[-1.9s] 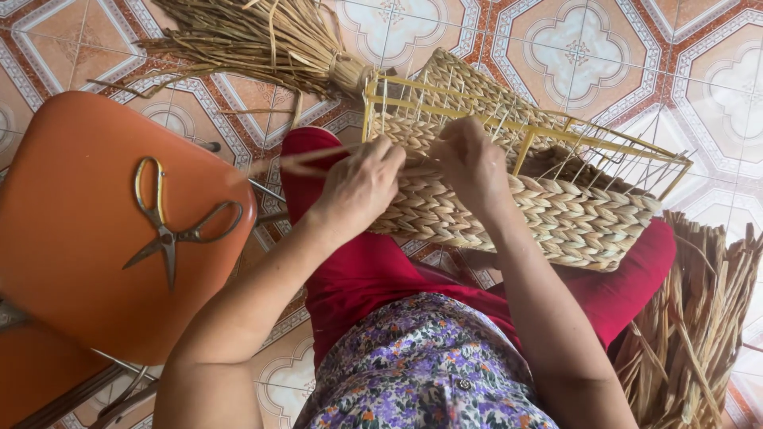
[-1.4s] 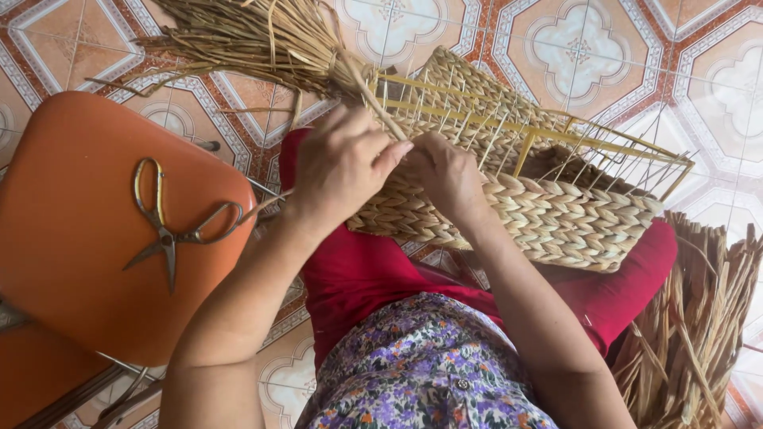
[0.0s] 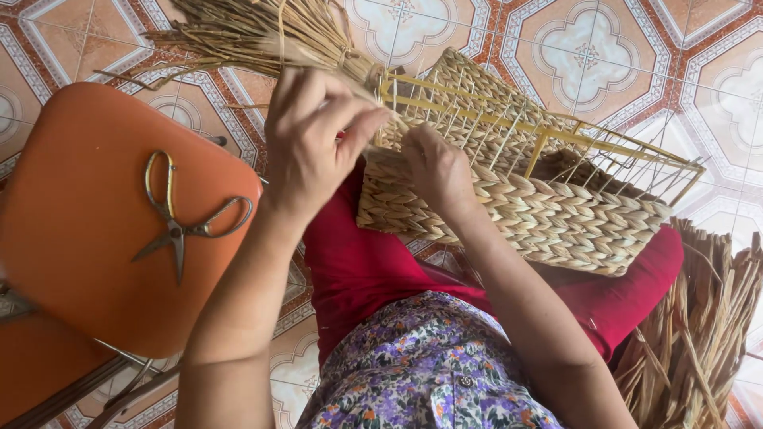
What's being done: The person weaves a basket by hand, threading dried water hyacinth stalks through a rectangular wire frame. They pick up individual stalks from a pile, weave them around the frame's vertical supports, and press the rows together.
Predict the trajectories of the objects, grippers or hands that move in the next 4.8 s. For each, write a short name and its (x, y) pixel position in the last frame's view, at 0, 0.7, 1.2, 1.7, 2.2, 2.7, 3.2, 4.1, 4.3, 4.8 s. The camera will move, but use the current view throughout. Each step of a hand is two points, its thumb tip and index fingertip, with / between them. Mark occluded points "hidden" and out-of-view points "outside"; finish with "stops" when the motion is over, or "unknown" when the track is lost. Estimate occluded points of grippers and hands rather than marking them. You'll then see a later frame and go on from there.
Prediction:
dried water hyacinth stalk: hidden hidden hidden (710, 327) (738, 306) (518, 270) (242, 207) (265, 178) (265, 171) (262, 162)
left hand: (391, 110)/(365, 108) (386, 147)/(372, 122) (336, 154)/(337, 134) (265, 145)/(260, 125) (438, 196)/(448, 183) (549, 231)/(571, 214) (85, 35)/(106, 33) (400, 161)/(401, 145) (400, 161)/(394, 152) (372, 163)/(381, 153)
right hand: (405, 144)/(408, 142) (396, 153)/(393, 142) (466, 175)/(470, 156) (679, 340)/(690, 339) outside (500, 333)/(499, 303) (490, 242)/(481, 228) (417, 177)/(424, 172) (409, 177)/(416, 173) (412, 128)/(417, 130)

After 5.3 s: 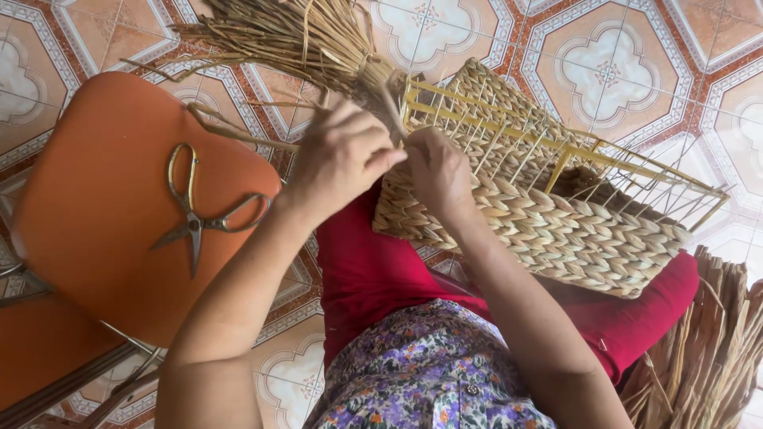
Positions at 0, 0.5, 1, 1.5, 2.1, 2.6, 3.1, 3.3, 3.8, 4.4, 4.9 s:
partly woven wire-frame basket: (546, 193) (545, 195) (542, 189) (547, 193) (542, 192) (537, 191) (543, 192) (543, 189) (501, 193) (535, 221) (548, 212)
dried water hyacinth stalk: (272, 143) (291, 169) (296, 175) (363, 179) (383, 160) (387, 158) (400, 163) (407, 165) (434, 176) (534, 283) (596, 273)
left hand: (406, 156)/(384, 149) (397, 121)/(405, 120) (398, 133)/(406, 131) (372, 152)/(367, 158) (388, 174)/(374, 157) (382, 161)/(376, 152) (387, 152)/(389, 144) (384, 156)/(382, 150) (369, 49)/(372, 53) (431, 194)/(442, 187) (561, 283)/(567, 262)
right hand: (410, 147)/(414, 143) (410, 139)/(415, 138) (406, 143)/(406, 139) (411, 143)/(411, 130) (409, 146)/(407, 125) (410, 147)/(406, 126) (395, 145)/(402, 133) (386, 148)/(403, 149) (493, 216)/(506, 211) (649, 297)/(665, 275) (665, 292)/(684, 278)

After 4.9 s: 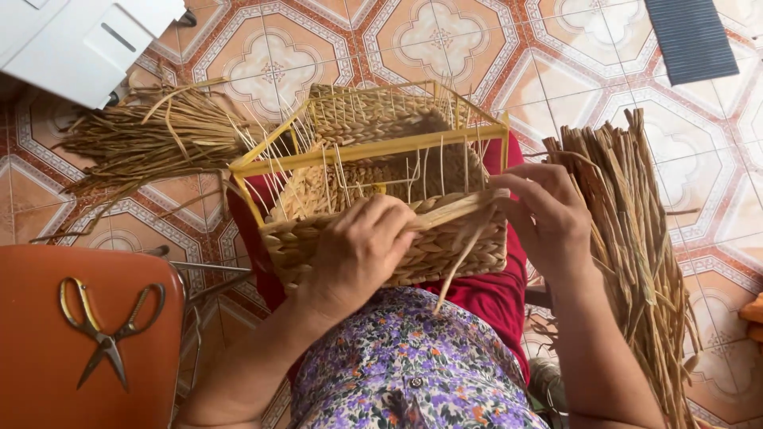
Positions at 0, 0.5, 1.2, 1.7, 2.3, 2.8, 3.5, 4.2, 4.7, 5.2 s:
dried water hyacinth stalk: (435, 216) (368, 181) (320, 215) (330, 265) (454, 214) (404, 308) (412, 258) stops
dried water hyacinth stalk: hidden hidden hidden hidden hidden hidden (575, 159) (578, 160) (306, 184) (313, 206)
left hand: (417, 239)/(407, 220) (487, 246)/(474, 237) (429, 203)/(425, 192) (489, 239)/(456, 218) (470, 252)/(443, 234) (494, 239)/(493, 224) (416, 211)/(414, 191) (505, 219)/(507, 173) (25, 129)/(83, 118) unknown
right hand: (497, 199)/(497, 181) (503, 187)/(500, 180) (483, 202)/(480, 193) (502, 190)/(503, 168) (487, 185)/(491, 177) (476, 193)/(476, 185) (578, 179)/(575, 173) (591, 165)/(588, 154) (560, 239)/(554, 216) (529, 203)/(524, 188)

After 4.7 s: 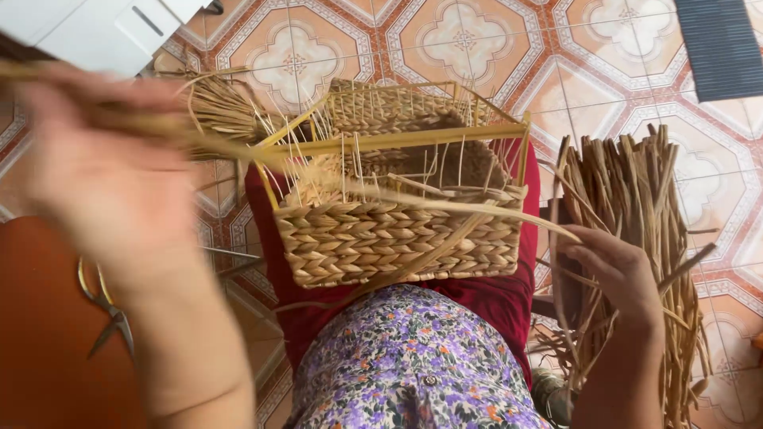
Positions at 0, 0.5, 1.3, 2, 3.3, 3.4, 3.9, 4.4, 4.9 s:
dried water hyacinth stalk: (322, 176) (328, 199) (337, 232) (328, 248) (345, 180) (339, 182) (339, 190) (371, 243) (406, 273)
right hand: (571, 247)/(566, 224) (544, 209)/(540, 193) (501, 226)/(512, 219) (491, 173)/(496, 166) (464, 194)/(459, 184) (465, 192)/(468, 186) (476, 184)/(479, 173) (449, 213)/(452, 196) (460, 209)/(466, 195)

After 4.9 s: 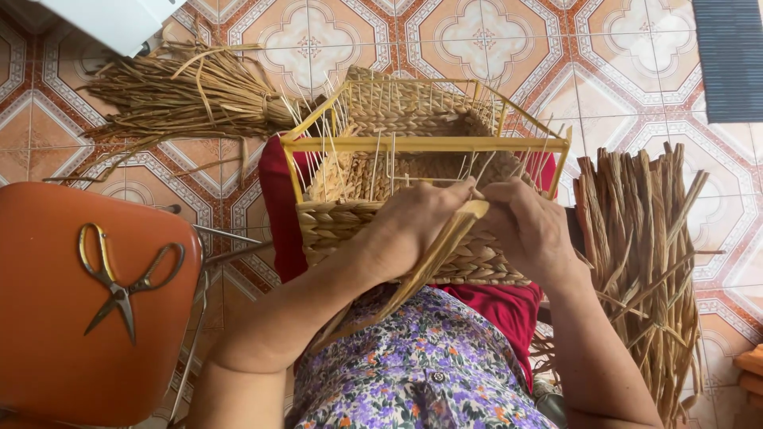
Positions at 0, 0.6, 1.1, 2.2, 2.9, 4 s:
dried water hyacinth stalk: (423, 268) (360, 229) (333, 224) (362, 226) (469, 278) (301, 220)
left hand: (481, 223)/(476, 210) (437, 226)/(439, 192) (199, 206)/(221, 196) (436, 206)/(438, 194) (452, 219)/(448, 218) (421, 223)/(431, 200)
right hand: (483, 208)/(490, 195) (469, 198)/(464, 193) (472, 187)/(481, 180) (467, 201)/(469, 188) (499, 180)/(481, 169) (466, 226)/(466, 210)

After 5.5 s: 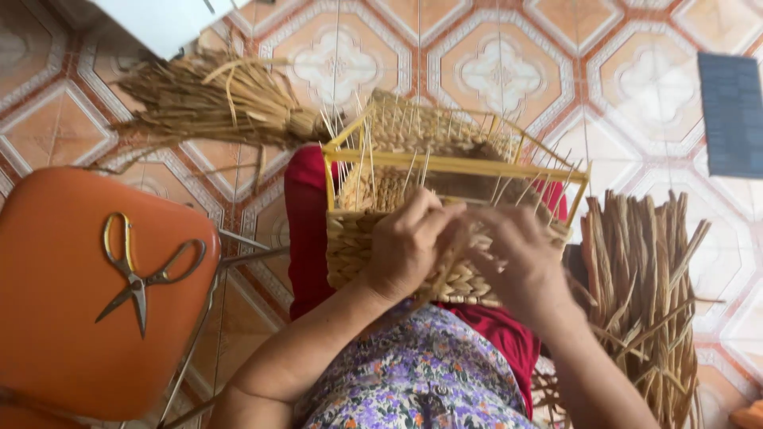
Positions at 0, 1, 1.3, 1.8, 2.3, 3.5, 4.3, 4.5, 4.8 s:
dried water hyacinth stalk: (435, 280) (439, 294) (435, 304) (435, 309) (442, 302) (564, 185) (346, 206) (346, 204) (340, 210)
left hand: (454, 221)/(458, 206) (445, 205)/(442, 203) (429, 189)/(428, 195) (411, 197)/(414, 203) (436, 234)/(426, 230) (351, 236)/(361, 235) (266, 219)/(281, 221) (249, 227)/(272, 230) (244, 220)/(255, 221)
right hand: (470, 245)/(473, 215) (468, 207)/(475, 197) (462, 206)/(465, 192) (465, 207)/(471, 198) (468, 204)/(479, 199) (691, 237)/(658, 194) (626, 232)/(613, 214) (605, 225)/(602, 214) (603, 226)/(602, 216)

